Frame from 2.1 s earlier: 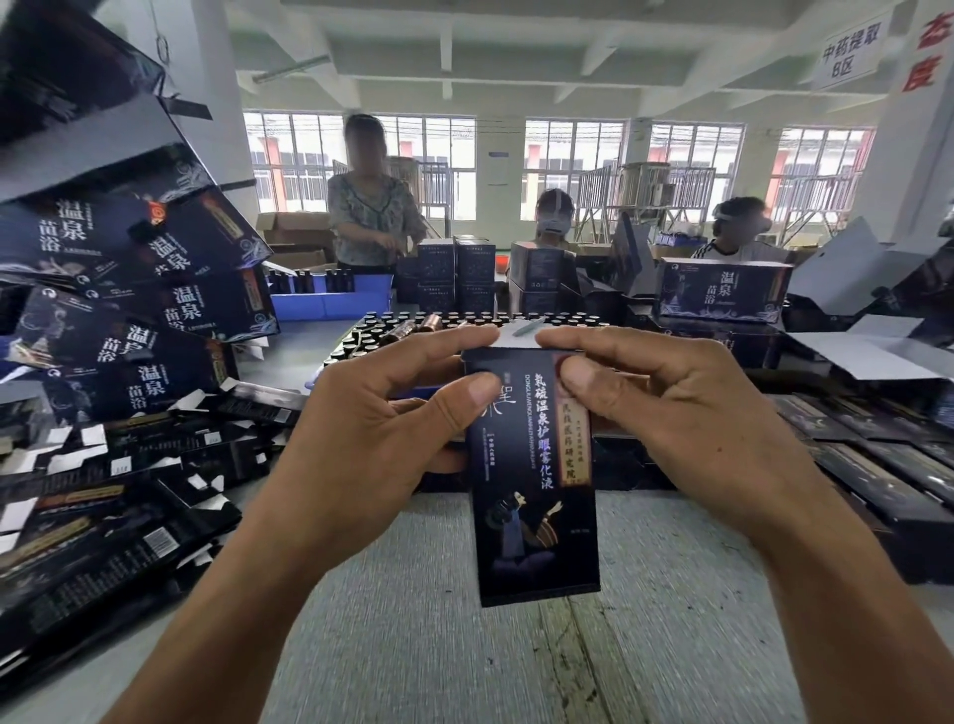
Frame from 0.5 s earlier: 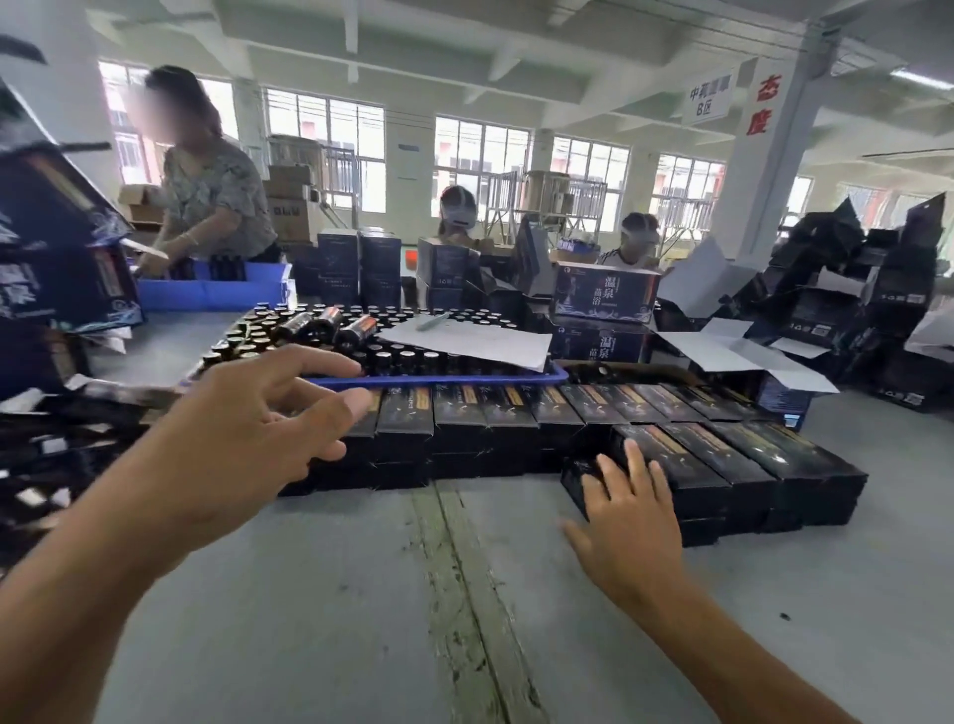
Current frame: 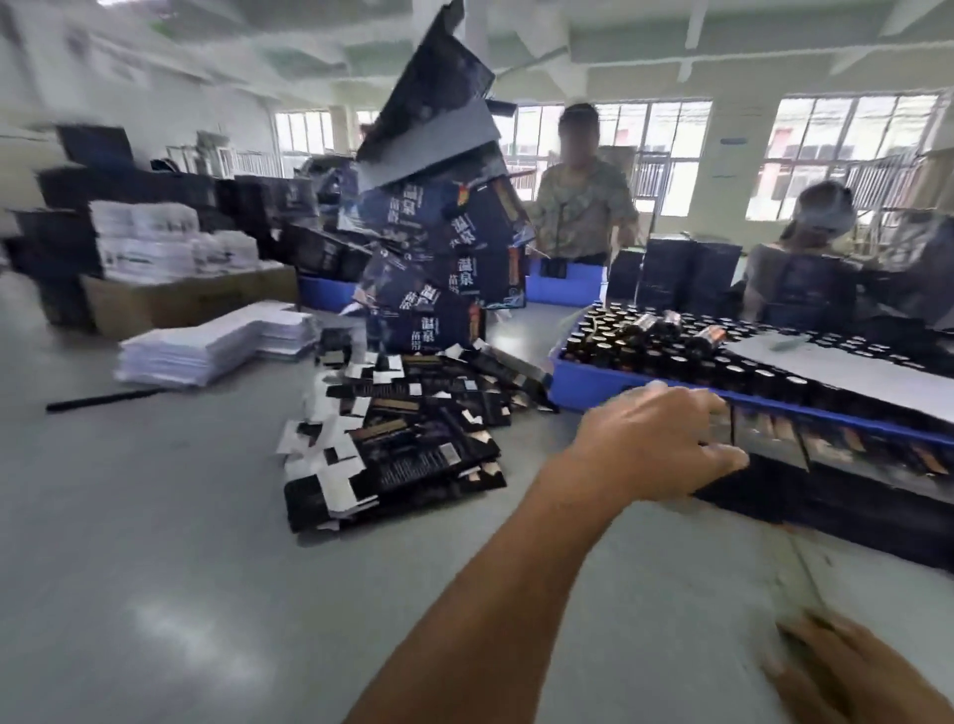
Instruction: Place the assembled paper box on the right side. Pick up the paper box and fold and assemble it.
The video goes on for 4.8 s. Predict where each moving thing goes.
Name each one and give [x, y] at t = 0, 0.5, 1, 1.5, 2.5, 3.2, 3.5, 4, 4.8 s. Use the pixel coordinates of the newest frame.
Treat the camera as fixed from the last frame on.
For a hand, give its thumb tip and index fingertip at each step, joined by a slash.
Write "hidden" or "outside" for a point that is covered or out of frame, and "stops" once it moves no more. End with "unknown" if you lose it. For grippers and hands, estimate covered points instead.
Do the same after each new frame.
black printed paper box: [405, 460] [404, 451] [509, 431] [743, 595] [735, 611] [747, 603] [733, 587] [760, 610] [771, 618]
left hand: [741, 449]/[721, 401] [452, 481]/[409, 404] [539, 492]/[508, 380] [791, 669]/[745, 552] [781, 690]/[833, 627] [743, 662]/[774, 613] [737, 653]/[784, 608] [750, 669]/[806, 627] [799, 693]/[787, 572]
right hand: [743, 639]/[800, 678] [760, 610]/[790, 661] [761, 630]/[764, 589] [875, 628]/[878, 619] [851, 639]/[856, 591] [865, 663]/[840, 614] [819, 664]/[812, 597] [828, 673]/[838, 623] [831, 671]/[813, 624]

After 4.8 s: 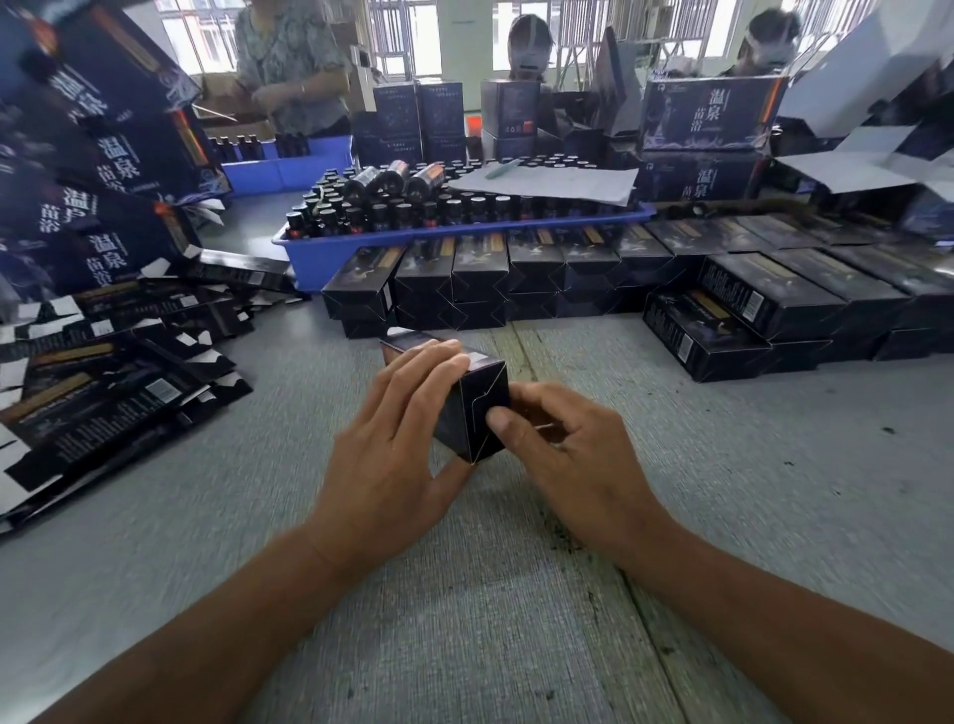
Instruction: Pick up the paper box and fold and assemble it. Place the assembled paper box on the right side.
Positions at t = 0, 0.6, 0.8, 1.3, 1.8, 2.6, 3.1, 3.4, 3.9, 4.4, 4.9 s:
black printed paper box: [450, 393] [458, 396] [465, 398] [465, 375] [493, 407] [496, 422] [496, 424] [495, 418] [478, 393] [628, 283] [718, 298]
left hand: [485, 438]/[455, 350] [492, 443]/[469, 357] [492, 460]/[491, 369] [443, 391]/[409, 323] [469, 413]/[440, 324] [452, 385]/[459, 362] [449, 374]/[435, 356] [450, 378]/[464, 344] [458, 399]/[426, 327] [488, 431]/[477, 363] [480, 424]/[486, 416]
right hand: [496, 411]/[490, 384] [480, 425]/[495, 367] [474, 437]/[508, 346] [495, 466]/[503, 399] [510, 403]/[531, 301] [544, 368]/[534, 313] [551, 369]/[533, 330] [543, 376]/[529, 334] [462, 447]/[518, 333] [623, 315]/[640, 280] [600, 379]/[600, 348]

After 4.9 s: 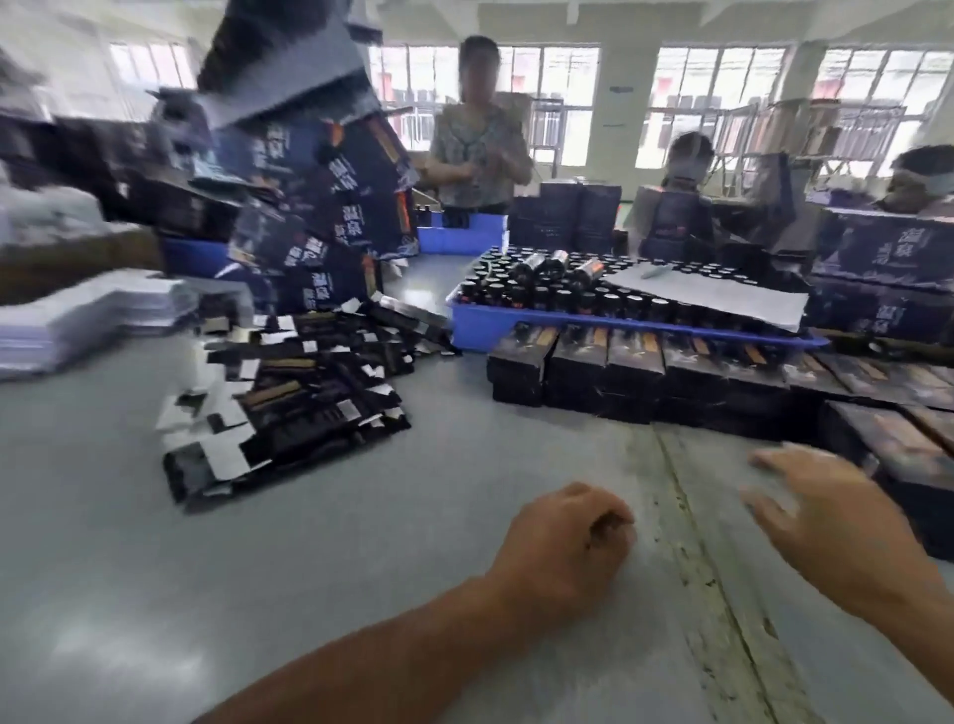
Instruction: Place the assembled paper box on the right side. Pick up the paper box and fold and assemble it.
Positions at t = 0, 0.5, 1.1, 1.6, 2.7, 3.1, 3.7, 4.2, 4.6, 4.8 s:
black printed paper box: [291, 425] [293, 410] [334, 371] [601, 445] [782, 315] [784, 290] [789, 276] [793, 278] [784, 272] [790, 269]
left hand: [626, 523]/[629, 515] [372, 407]/[323, 357] [386, 410]/[326, 338] [613, 488]/[577, 397] [707, 404]/[747, 313] [673, 385]/[723, 310] [674, 380]/[732, 273] [685, 371]/[730, 305] [701, 367]/[704, 255] [726, 369]/[690, 235]
right hand: [754, 510]/[757, 477] [684, 560]/[680, 540] [644, 523]/[657, 537] [687, 451]/[694, 453] [756, 332]/[755, 292] [742, 312]/[759, 256] [732, 362]/[720, 284] [730, 329]/[755, 260] [726, 324]/[727, 254] [739, 304]/[721, 260]

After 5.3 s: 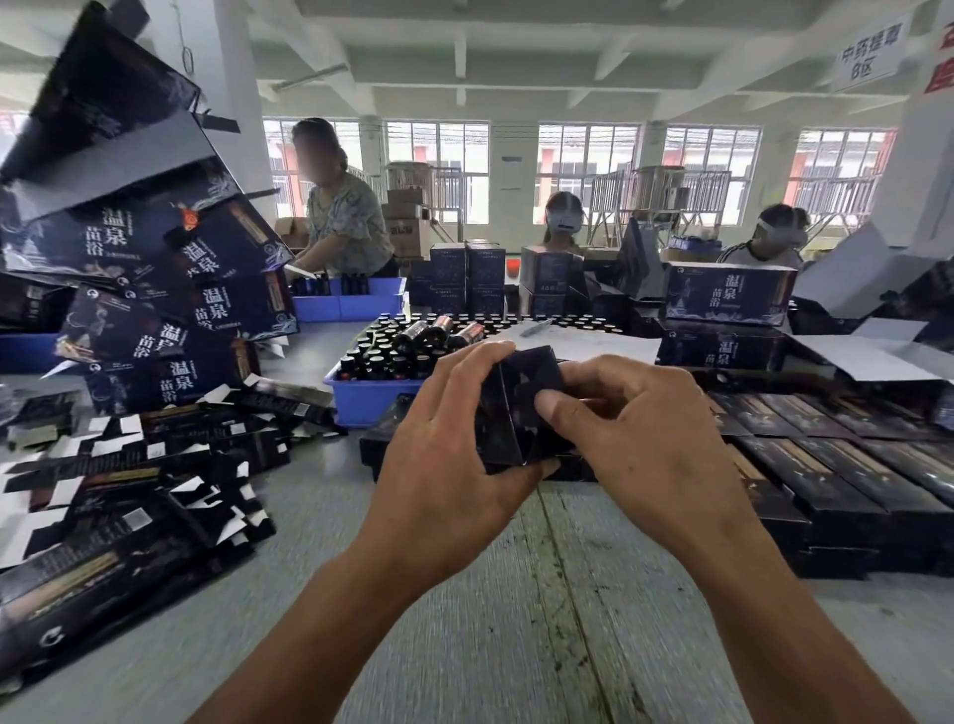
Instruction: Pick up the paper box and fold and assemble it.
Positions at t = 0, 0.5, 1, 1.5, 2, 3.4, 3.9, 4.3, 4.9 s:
black printed paper box: [514, 406] [510, 408] [505, 336] [495, 426] [506, 439] [504, 435] [504, 450] [510, 447] [524, 454]
left hand: [558, 463]/[511, 346] [561, 460]/[513, 342] [467, 352]/[432, 299] [484, 389]/[472, 317] [493, 396]/[491, 342] [502, 419]/[486, 340] [480, 362]/[493, 316] [486, 361]/[510, 336] [502, 399]/[526, 350]
right hand: [541, 396]/[534, 376] [516, 403]/[529, 332] [555, 396]/[591, 366] [570, 364]/[569, 299] [573, 371]/[546, 328] [576, 373]/[561, 336] [559, 382]/[537, 344] [551, 387]/[535, 329] [575, 379]/[556, 351]

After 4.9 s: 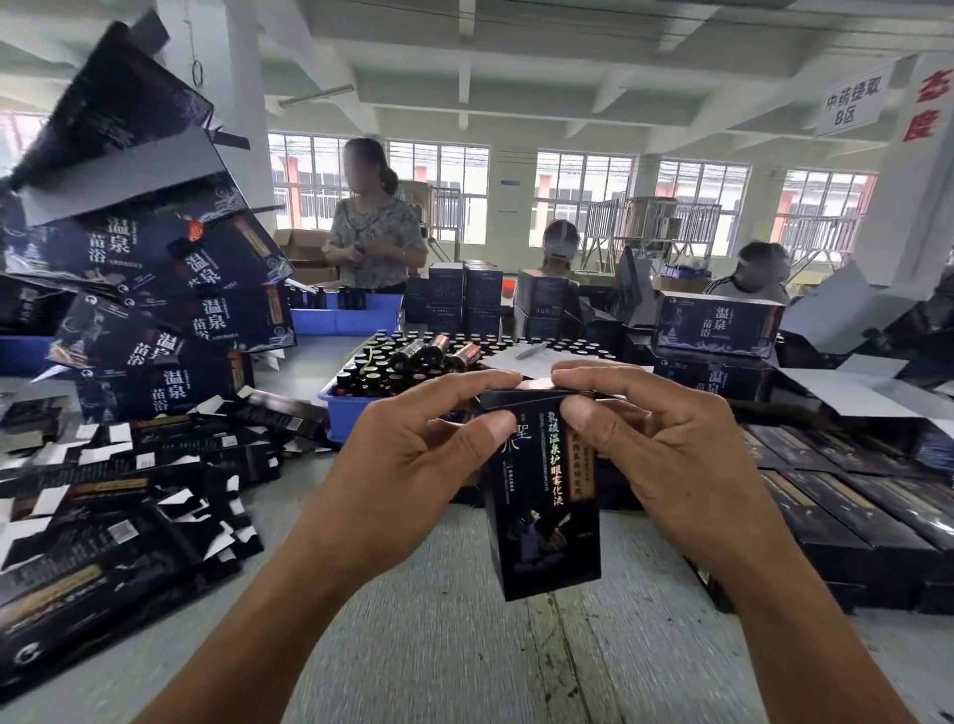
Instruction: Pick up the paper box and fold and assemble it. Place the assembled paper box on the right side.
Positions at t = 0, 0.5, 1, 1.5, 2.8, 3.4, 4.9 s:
black printed paper box: [541, 490] [548, 486] [499, 433] [595, 516] [634, 557] stops
black printed paper box: [82, 585] [82, 585] [82, 585] hidden [101, 573] [129, 483] [551, 500]
left hand: [504, 426]/[529, 380] [509, 423]/[533, 373] [436, 366]/[457, 341] [442, 394]/[428, 343] [145, 627]/[101, 532] [184, 518]/[129, 401] [604, 622]/[558, 408]
right hand: [575, 409]/[558, 382] [585, 397]/[565, 365] [476, 465]/[513, 381] [591, 547]/[606, 506] [498, 611]/[504, 613] [493, 609]/[499, 606] [580, 467]/[553, 435]

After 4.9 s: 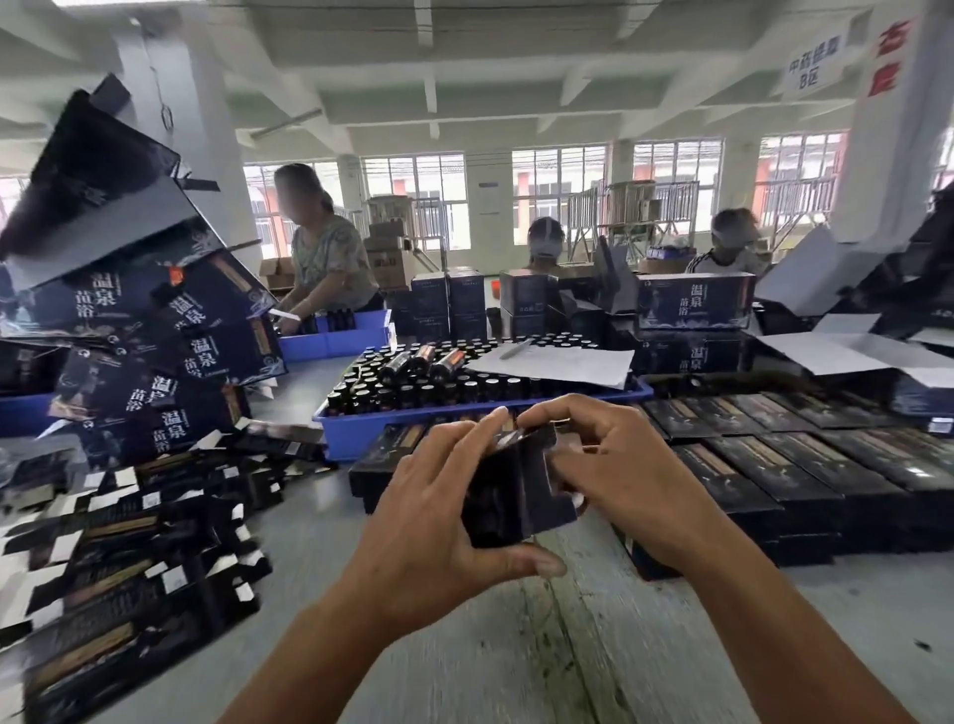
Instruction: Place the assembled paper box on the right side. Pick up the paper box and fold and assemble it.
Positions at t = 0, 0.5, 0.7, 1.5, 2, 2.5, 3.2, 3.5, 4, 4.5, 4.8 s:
black printed paper box: [504, 485] [476, 477] [481, 475] [471, 486] [457, 465] [446, 458] [464, 473] [474, 475] [437, 425] [460, 497] [474, 509]
left hand: [565, 589]/[508, 402] [528, 548]/[491, 401] [526, 547]/[511, 429] [494, 542]/[497, 433] [481, 519]/[486, 432] [485, 519]/[455, 384] [524, 548]/[475, 388] [498, 532]/[486, 394] [395, 418]/[363, 370] [453, 476]/[445, 401] [465, 488]/[460, 412]
right hand: [544, 453]/[513, 428] [508, 446]/[510, 428] [513, 447]/[485, 390] [511, 449]/[485, 446] [494, 460]/[492, 419] [497, 449]/[480, 429] [492, 451]/[489, 438] [449, 497]/[473, 378] [482, 480]/[516, 448] [503, 432]/[518, 410] [518, 424]/[515, 390]

